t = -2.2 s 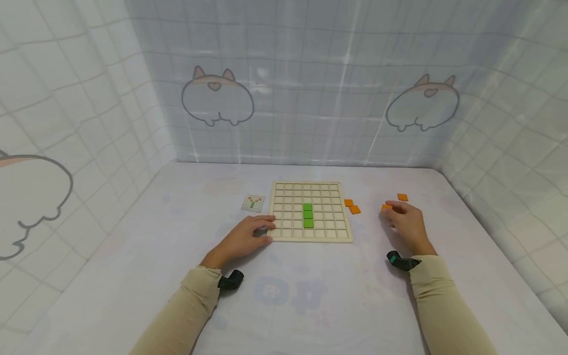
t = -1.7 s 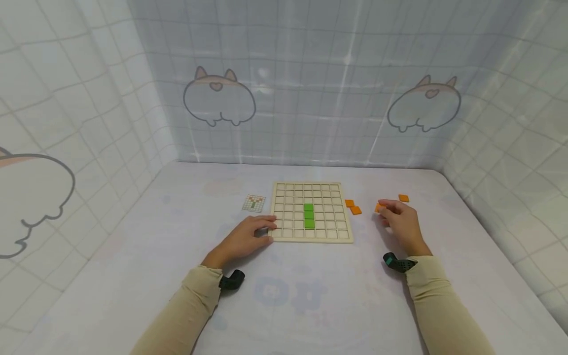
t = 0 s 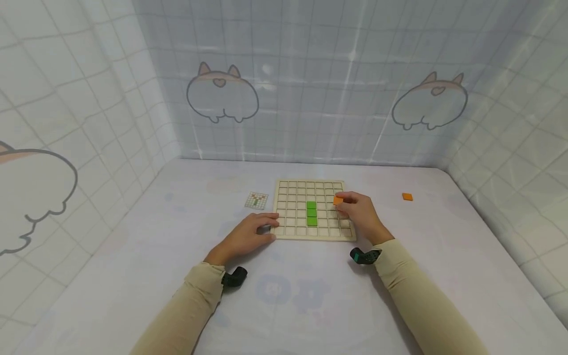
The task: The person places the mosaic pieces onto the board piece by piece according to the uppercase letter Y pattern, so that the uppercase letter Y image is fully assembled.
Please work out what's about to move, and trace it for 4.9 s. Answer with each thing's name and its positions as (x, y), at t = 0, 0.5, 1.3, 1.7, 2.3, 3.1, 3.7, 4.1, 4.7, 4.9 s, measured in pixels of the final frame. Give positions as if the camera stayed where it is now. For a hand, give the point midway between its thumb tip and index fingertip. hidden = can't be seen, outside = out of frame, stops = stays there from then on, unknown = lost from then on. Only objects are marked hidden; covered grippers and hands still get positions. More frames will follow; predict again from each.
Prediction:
orange square mosaic tile: (338, 200) (318, 191) (305, 194) (303, 195) stops
right hand: (329, 200) (310, 190) (296, 193) (296, 194) (296, 195) (295, 196) (296, 198) (299, 194) (304, 198) (307, 200)

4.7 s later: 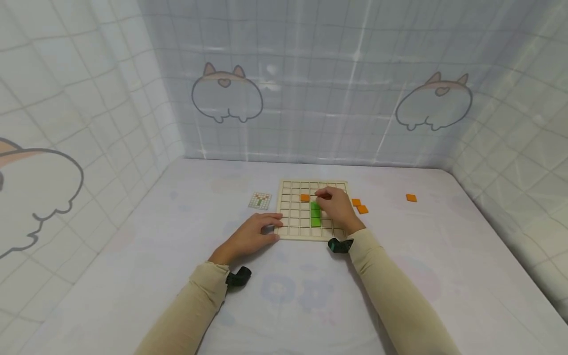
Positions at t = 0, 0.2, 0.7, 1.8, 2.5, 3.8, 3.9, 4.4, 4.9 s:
orange square mosaic tile: (362, 209) (362, 209) (362, 209) (362, 209) (363, 207) (359, 199) (358, 199) (354, 200) (340, 197)
right hand: (308, 197) (311, 199) (331, 201) (359, 205) (360, 209) (352, 199) (351, 200) (345, 200) (333, 197)

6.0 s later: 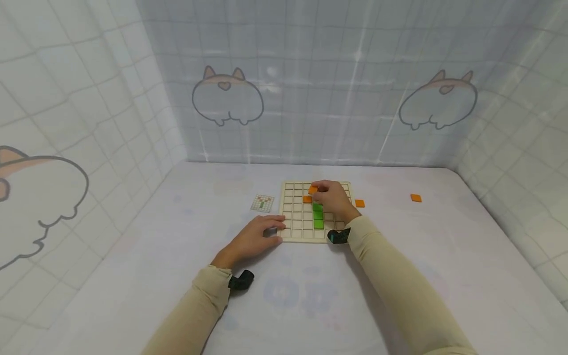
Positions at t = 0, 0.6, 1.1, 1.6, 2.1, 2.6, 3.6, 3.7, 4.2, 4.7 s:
orange square mosaic tile: (313, 190) (305, 187) (302, 189) (301, 191) stops
right hand: (306, 190) (297, 187) (293, 189) (293, 189) (294, 190) (294, 191) (293, 191) (293, 190) (303, 188) (334, 185)

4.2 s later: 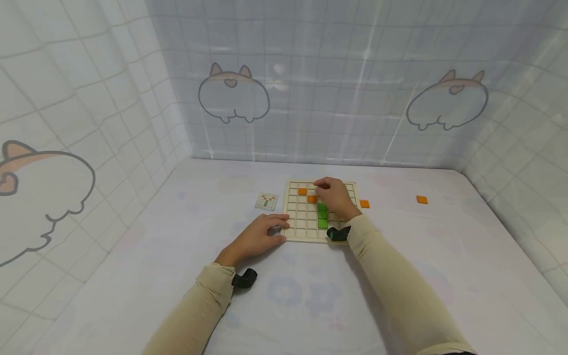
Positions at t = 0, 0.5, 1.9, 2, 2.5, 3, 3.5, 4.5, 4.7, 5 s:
orange square mosaic tile: (365, 203) (365, 203) (365, 203) (364, 204) (365, 203) (367, 202) (367, 198) (362, 195) (359, 195) (354, 195)
right hand: (308, 187) (339, 185) (362, 202) (361, 203) (360, 205) (364, 203) (362, 197) (355, 194) (352, 194) (347, 195)

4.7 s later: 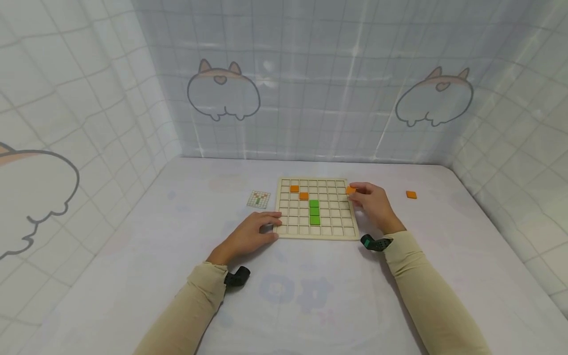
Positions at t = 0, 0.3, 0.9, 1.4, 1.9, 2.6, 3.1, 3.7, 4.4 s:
orange square mosaic tile: (351, 191) (345, 192) (335, 193) (328, 195) (329, 195) (325, 196) stops
right hand: (343, 190) (338, 191) (329, 192) (321, 193) (322, 193) (320, 194) (319, 195) (322, 193) (381, 187)

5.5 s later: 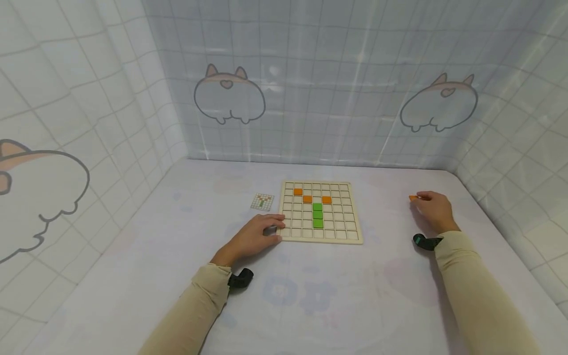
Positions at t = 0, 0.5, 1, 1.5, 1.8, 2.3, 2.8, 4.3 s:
orange square mosaic tile: (414, 198) (412, 198) (413, 197) (414, 198) (415, 199) (416, 199) (409, 192) (341, 188)
right hand: (412, 198) (409, 199) (411, 198) (411, 198) (411, 198) (412, 199) (404, 193) (335, 187)

